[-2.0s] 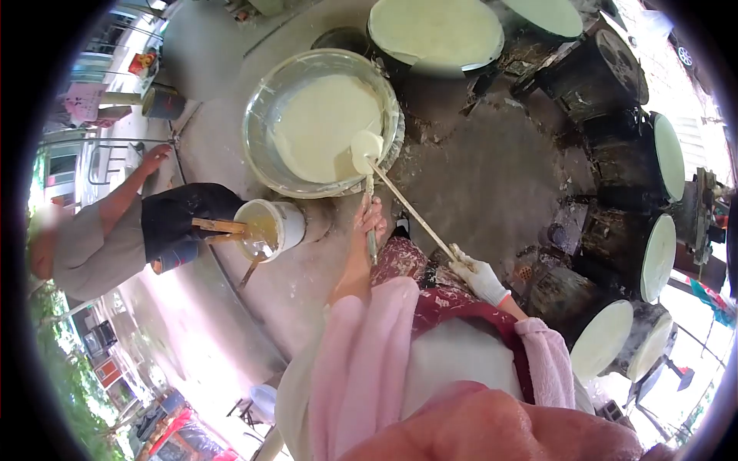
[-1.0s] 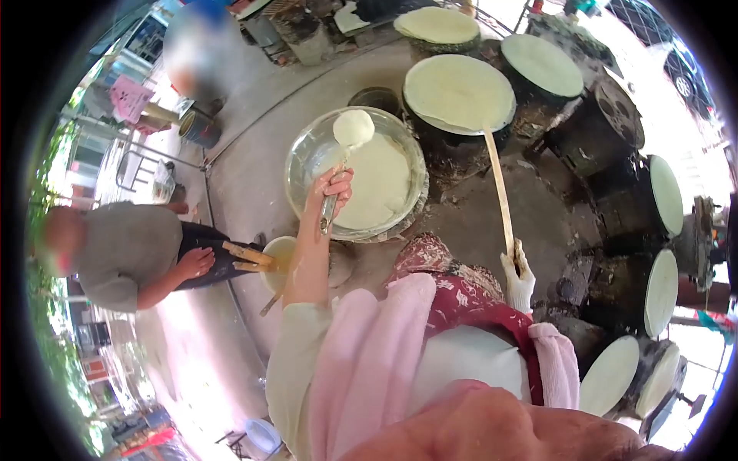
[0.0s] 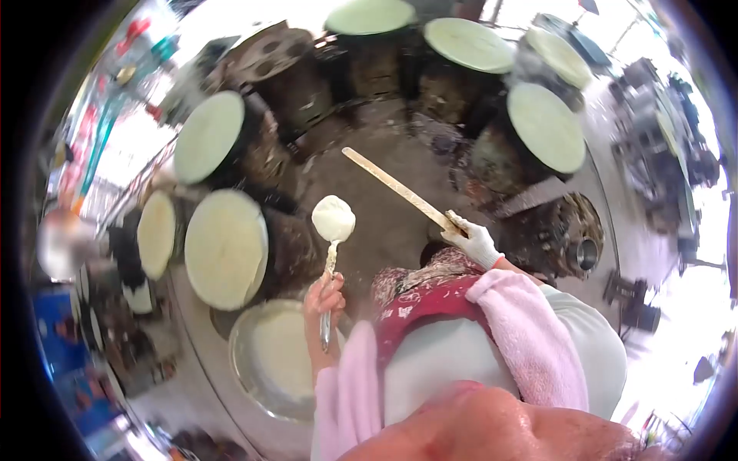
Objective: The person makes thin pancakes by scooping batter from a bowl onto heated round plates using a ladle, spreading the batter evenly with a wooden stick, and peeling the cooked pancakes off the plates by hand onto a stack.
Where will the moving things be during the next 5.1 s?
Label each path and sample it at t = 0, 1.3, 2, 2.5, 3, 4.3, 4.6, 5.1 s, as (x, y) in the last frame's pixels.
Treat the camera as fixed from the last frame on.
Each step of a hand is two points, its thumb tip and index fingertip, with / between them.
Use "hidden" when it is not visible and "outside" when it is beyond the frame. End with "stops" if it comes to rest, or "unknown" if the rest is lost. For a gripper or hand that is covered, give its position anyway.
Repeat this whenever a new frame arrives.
metal ladle: (332, 254) outside outside outside outside outside (418, 1) (413, 3)
long wooden stick: (406, 194) (425, 19) outside (605, 30) (600, 69) (500, 45) (482, 34) (497, 44)
thin round pancake: (468, 45) (468, 35) (495, 3) (556, 21) (556, 52) stops
left hand: (322, 274)/(337, 277) (380, 0)/(389, 6) outside outside outside outside/(430, 3) (415, 8)/(413, 11) (416, 10)/(415, 14)
right hand: (447, 235)/(451, 215) (436, 41)/(444, 22) outside (592, 30)/(597, 29) (587, 68)/(591, 75) (499, 53)/(507, 56) (489, 45)/(493, 49) (503, 53)/(505, 56)

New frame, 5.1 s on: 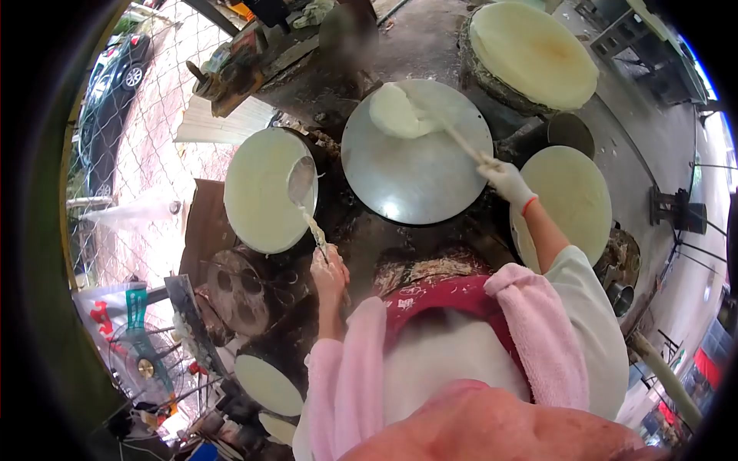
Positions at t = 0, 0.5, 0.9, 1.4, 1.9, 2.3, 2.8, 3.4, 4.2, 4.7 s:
metal ladle: (312, 222) (325, 235) (327, 248) (327, 252) (336, 191) (369, 238) (284, 251) (281, 288) (333, 284) (348, 278)
long wooden stick: (459, 141) (437, 155) (427, 161) (451, 137) (433, 132) (445, 198) (348, 201) (378, 205) (436, 224) (467, 167)
left hand: (330, 245)/(336, 250) (346, 257)/(349, 261) (345, 269)/(348, 273) (346, 280)/(345, 279) (344, 216)/(335, 223) (365, 274)/(354, 267) (302, 282)/(306, 281) (297, 312)/(301, 309) (355, 313)/(355, 310) (372, 306)/(375, 305)
right hand: (479, 168)/(479, 155) (471, 176)/(464, 166) (481, 171)/(471, 162) (478, 148)/(468, 137) (480, 147)/(469, 133) (502, 212)/(492, 198) (348, 212)/(348, 220) (397, 243)/(407, 240) (471, 239)/(475, 237) (492, 211)/(506, 192)

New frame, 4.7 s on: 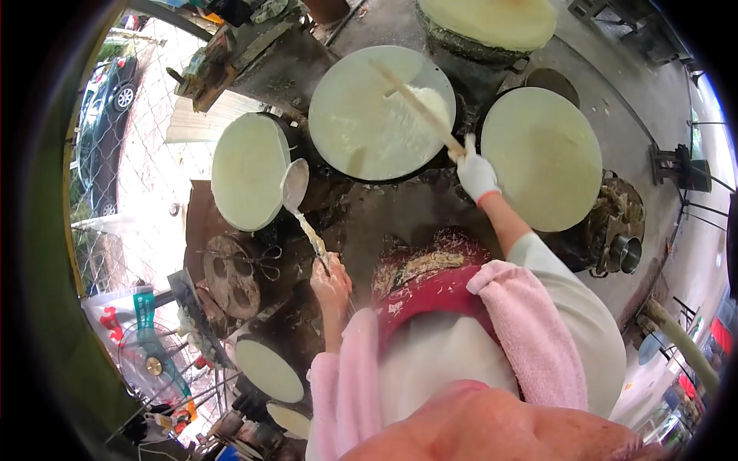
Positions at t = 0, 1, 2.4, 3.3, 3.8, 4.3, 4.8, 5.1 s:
metal ladle: (308, 228) (328, 179) (316, 186) (358, 453) outside outside outside outside
long wooden stick: (427, 115) (457, 148) (438, 141) (305, 374) (388, 444) (385, 448) outside outside
thin round pancake: (326, 417) (326, 417) (326, 417) (326, 417) (326, 417) (359, 443) (327, 460) outside
left hand: (334, 256)/(338, 255) (345, 198)/(351, 203) (312, 207)/(331, 209) (365, 455)/(367, 449) outside outside outside outside
right hand: (460, 156)/(473, 136) (461, 164)/(458, 165) (449, 167)/(452, 151) (343, 375)/(337, 367) (382, 432)/(372, 432) (370, 437)/(368, 440) outside outside

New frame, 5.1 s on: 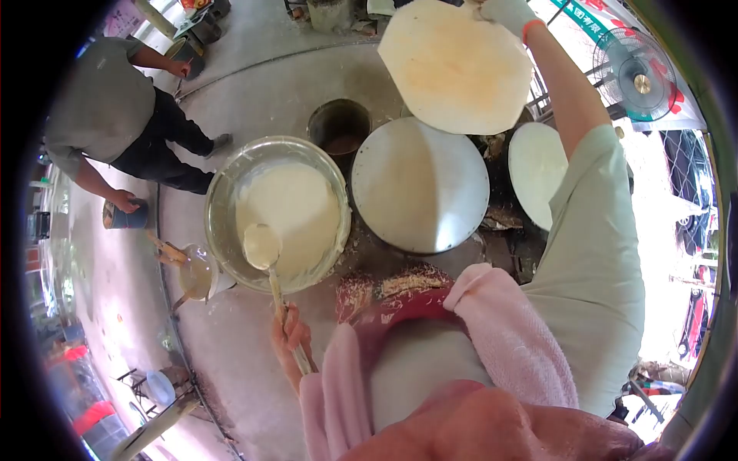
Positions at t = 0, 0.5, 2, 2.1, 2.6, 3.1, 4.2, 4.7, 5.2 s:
metal ladle: (276, 288) (315, 253) (308, 217) (308, 222) (317, 295) (237, 273) (437, 169) (357, 178) (296, 209)
long wooden stick: (473, 6) (507, 72) (402, 246) (395, 259) (356, 322) (415, 286) (483, 207) (457, 197) (462, 189)
thin round pancake: (457, 67) (456, 39) (469, 82) stops
left hand: (276, 312)/(290, 304) (319, 278)/(326, 275) (301, 234)/(297, 232) (302, 239)/(297, 237) (312, 303)/(323, 307) (237, 275)/(252, 282) (446, 188)/(429, 184) (361, 213)/(362, 214) (314, 239)/(315, 237)
right hand: (481, 9)/(484, 2) (506, 54)/(508, 52) (404, 304)/(416, 288) (401, 314)/(413, 300) (384, 362)/(383, 356) (415, 349)/(424, 334) (481, 252)/(487, 241) (460, 236)/(459, 230) (477, 227)/(483, 216)

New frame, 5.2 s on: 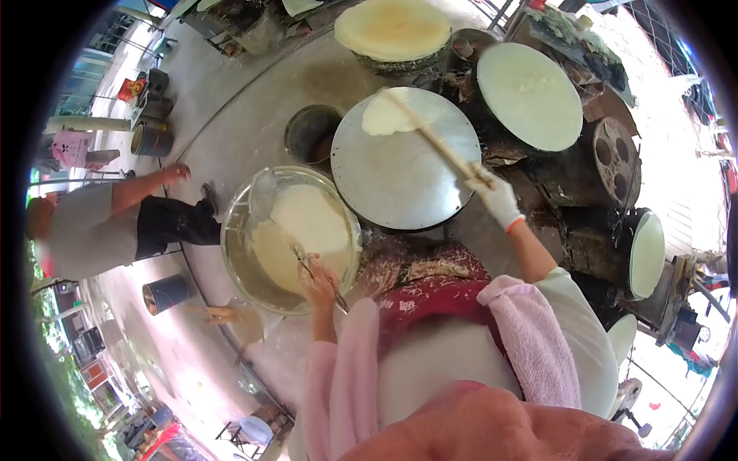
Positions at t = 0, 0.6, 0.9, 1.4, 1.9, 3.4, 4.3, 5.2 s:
metal ladle: (288, 240) (313, 262) (327, 265) (342, 268) (354, 282) (292, 314) (331, 332) (374, 321)
long wooden stick: (442, 148) (427, 150) (423, 130) (410, 152) (415, 152) (392, 221) (441, 185) (457, 139)
left hand: (316, 259)/(317, 256) (337, 274)/(346, 273) (353, 275)/(362, 274) (367, 275)/(375, 277) (379, 290)/(384, 296) (318, 328)/(320, 324) (353, 341)/(358, 339) (396, 328)/(398, 326)
right hand: (472, 180)/(475, 165) (457, 172)/(454, 173) (468, 151)/(461, 145) (468, 154)/(454, 147) (469, 141)/(453, 134) (393, 234)/(397, 233) (472, 220)/(479, 219) (489, 159)/(493, 162)

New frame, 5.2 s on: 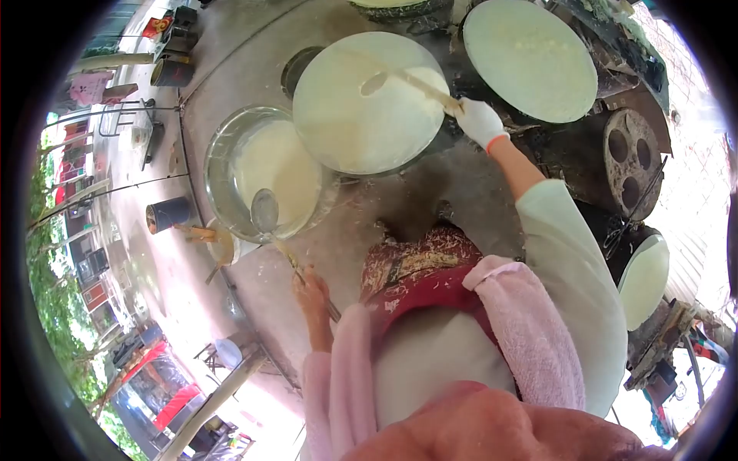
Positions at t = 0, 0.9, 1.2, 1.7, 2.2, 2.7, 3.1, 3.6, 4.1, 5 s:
metal ladle: (288, 256) (299, 228) (305, 220) (334, 98) (341, 145) (276, 161) (313, 138) (588, 274) (650, 320) (686, 273)
long wooden stick: (417, 85) (449, 131) (450, 130) (432, 140) (372, 177) (415, 169) (423, 242) (604, 358) (638, 342) (634, 431)
thin round pancake: (645, 281) (645, 281) (645, 281) (645, 281) (645, 281) (645, 281) (645, 281) (645, 281) (642, 286) (630, 390)
left hand: (307, 268)/(313, 267) (320, 246)/(327, 247) (326, 240)/(333, 240) (341, 105)/(346, 113) (354, 150)/(355, 152) (259, 169)/(280, 160) (300, 135)/(322, 130) (575, 269)/(568, 284) (646, 320)/(641, 332) (687, 268)/(680, 275)
right hand: (451, 111)/(461, 117) (458, 164)/(464, 152) (465, 158)/(463, 149) (450, 178)/(456, 163) (375, 207)/(381, 197) (415, 200)/(425, 184) (423, 271)/(440, 249) (589, 350)/(590, 347) (635, 328)/(629, 338) (630, 422)/(631, 420)

